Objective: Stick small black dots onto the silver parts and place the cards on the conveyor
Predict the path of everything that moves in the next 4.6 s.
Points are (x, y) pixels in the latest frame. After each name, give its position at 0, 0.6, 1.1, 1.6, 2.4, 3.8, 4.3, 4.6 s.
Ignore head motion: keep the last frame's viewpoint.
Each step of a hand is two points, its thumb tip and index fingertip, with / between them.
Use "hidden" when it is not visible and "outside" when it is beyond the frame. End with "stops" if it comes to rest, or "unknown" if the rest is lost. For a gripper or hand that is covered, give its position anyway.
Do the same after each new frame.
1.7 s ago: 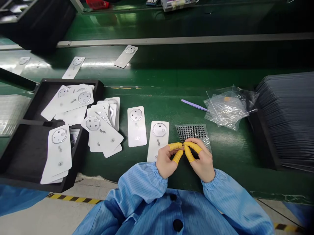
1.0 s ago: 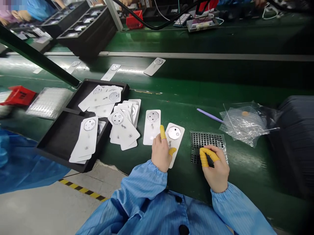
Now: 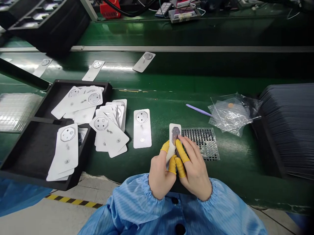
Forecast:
white card with silver disc: (174, 144) (176, 155) (163, 156) (180, 169) (174, 152) (185, 159) stops
left hand: (174, 160)/(175, 146) (182, 147)/(178, 143) (170, 145)/(168, 135) (185, 155)/(188, 152) (172, 153)/(163, 131) (183, 166)/(186, 147) (184, 165)/(187, 145) (183, 166)/(189, 161)
right hand: (180, 160)/(177, 142) (188, 154)/(190, 143) (196, 153)/(196, 144) (195, 157)/(190, 151) (187, 152)/(185, 146) (185, 166)/(185, 150) (188, 166)/(184, 152) (184, 168)/(186, 150)

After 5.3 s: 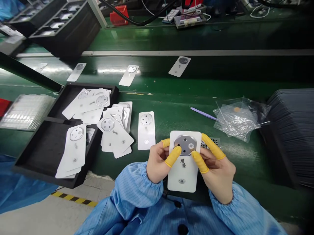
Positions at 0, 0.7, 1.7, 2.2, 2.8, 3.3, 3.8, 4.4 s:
white card with silver disc: (184, 161) (180, 160) (156, 143) (148, 134) stops
white card with silver disc: (180, 66) (180, 66) (180, 66) (180, 66) (210, 57) (178, 141) (184, 148) (184, 148)
clear sheet of black dots: (210, 145) (210, 145) (210, 145) (199, 152) (203, 153) (205, 148) (203, 148) (201, 147)
left hand: (183, 148)/(183, 145) (182, 147)/(182, 150) (160, 126)/(156, 129) (190, 76)/(185, 71) (202, 62)/(198, 61) (188, 152)/(182, 145) (198, 156)/(193, 150) (190, 153)/(191, 147)
right hand: (193, 155)/(199, 140) (189, 154)/(191, 143) (179, 153)/(178, 138) (211, 155)/(208, 145) (211, 151)/(215, 138) (213, 146)/(209, 137) (198, 155)/(192, 150) (196, 151)/(192, 146)

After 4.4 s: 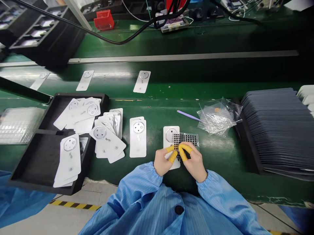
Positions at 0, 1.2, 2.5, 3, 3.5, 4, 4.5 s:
white card with silver disc: (171, 146) (156, 149) (151, 148) (169, 157) (169, 157) (170, 156) (171, 152)
clear sheet of black dots: (186, 146) (181, 151) (188, 147) (183, 146) (183, 147) (188, 140) (188, 140)
left hand: (177, 153)/(178, 147) (156, 155)/(142, 138) (156, 148)/(156, 137) (177, 153)/(177, 150) (173, 154)/(175, 150) (173, 163)/(167, 142) (171, 164)/(171, 154)
right hand: (182, 150)/(179, 146) (184, 143)/(183, 140) (186, 153)/(182, 146) (184, 155)/(180, 150) (181, 148)/(178, 147) (175, 156)/(169, 147) (176, 158)/(167, 148)

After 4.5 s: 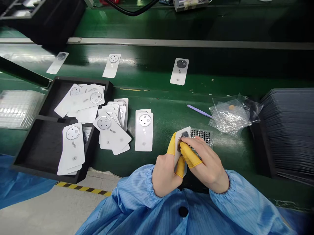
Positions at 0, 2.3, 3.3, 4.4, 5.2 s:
white card with silver disc: (182, 150) (182, 159) (180, 156) (181, 156) (180, 163)
left hand: (180, 162)/(182, 152) (186, 165)/(181, 150) (183, 163)/(182, 152) unknown
right hand: (189, 157)/(180, 146) (183, 164)/(179, 149) (181, 162)/(179, 145) (182, 164)/(180, 146) (191, 158)/(199, 140)

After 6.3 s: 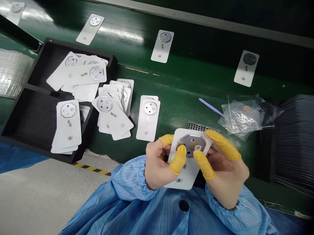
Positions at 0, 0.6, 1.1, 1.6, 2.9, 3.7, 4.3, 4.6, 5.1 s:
white card with silver disc: (142, 115) (142, 115) (142, 115) (142, 115) (142, 115) (142, 115) (142, 115) (136, 116) (145, 124)
white card with silver disc: (186, 159) (190, 162) (191, 161) (189, 165) (154, 143) (141, 157) (150, 132) (166, 117) (158, 117)
white card with silver disc: (246, 69) (246, 69) (246, 69) (246, 69) (266, 56) (154, 71) (72, 83) stops
left hand: (188, 148)/(188, 144) (188, 151)/(193, 144) (189, 153)/(194, 146) (192, 151)/(195, 142) (151, 128)/(150, 127) (122, 148)/(127, 143) (133, 122)/(137, 117) (150, 125)/(142, 112) (150, 112)/(143, 106)
right hand: (195, 152)/(211, 134) (189, 143)/(203, 127) (190, 143)/(203, 120) (199, 145)/(207, 122) (260, 58)/(262, 55) unknown

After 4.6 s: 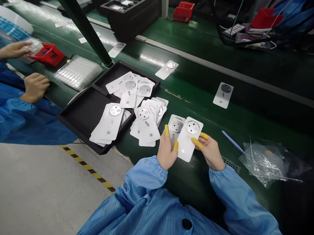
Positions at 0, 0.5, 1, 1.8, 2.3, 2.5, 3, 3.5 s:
white card with silver disc: (174, 134) (176, 141) (157, 130) hidden hidden hidden hidden hidden
white card with silver disc: (171, 131) (174, 139) (155, 130) hidden hidden hidden hidden hidden
white card with silver disc: (188, 138) (180, 136) (158, 126) (147, 120) stops
white card with silver disc: (223, 95) (223, 95) (223, 95) (237, 101) (229, 99) (226, 99) (221, 98) (200, 144)
clear sheet of black dots: (229, 166) (229, 166) (229, 166) (229, 166) (229, 166) (229, 166) (229, 166) (224, 170)
left hand: (177, 141)/(171, 128) (178, 130)/(171, 123) (156, 125)/(153, 117) (145, 123)/(136, 112) (152, 133)/(141, 121) (158, 135)/(151, 121) (189, 137)/(178, 119) (186, 149)/(186, 144)
right hand: (190, 137)/(193, 133) (183, 138)/(187, 134) (196, 131)/(199, 126) (233, 97)/(240, 96) unknown

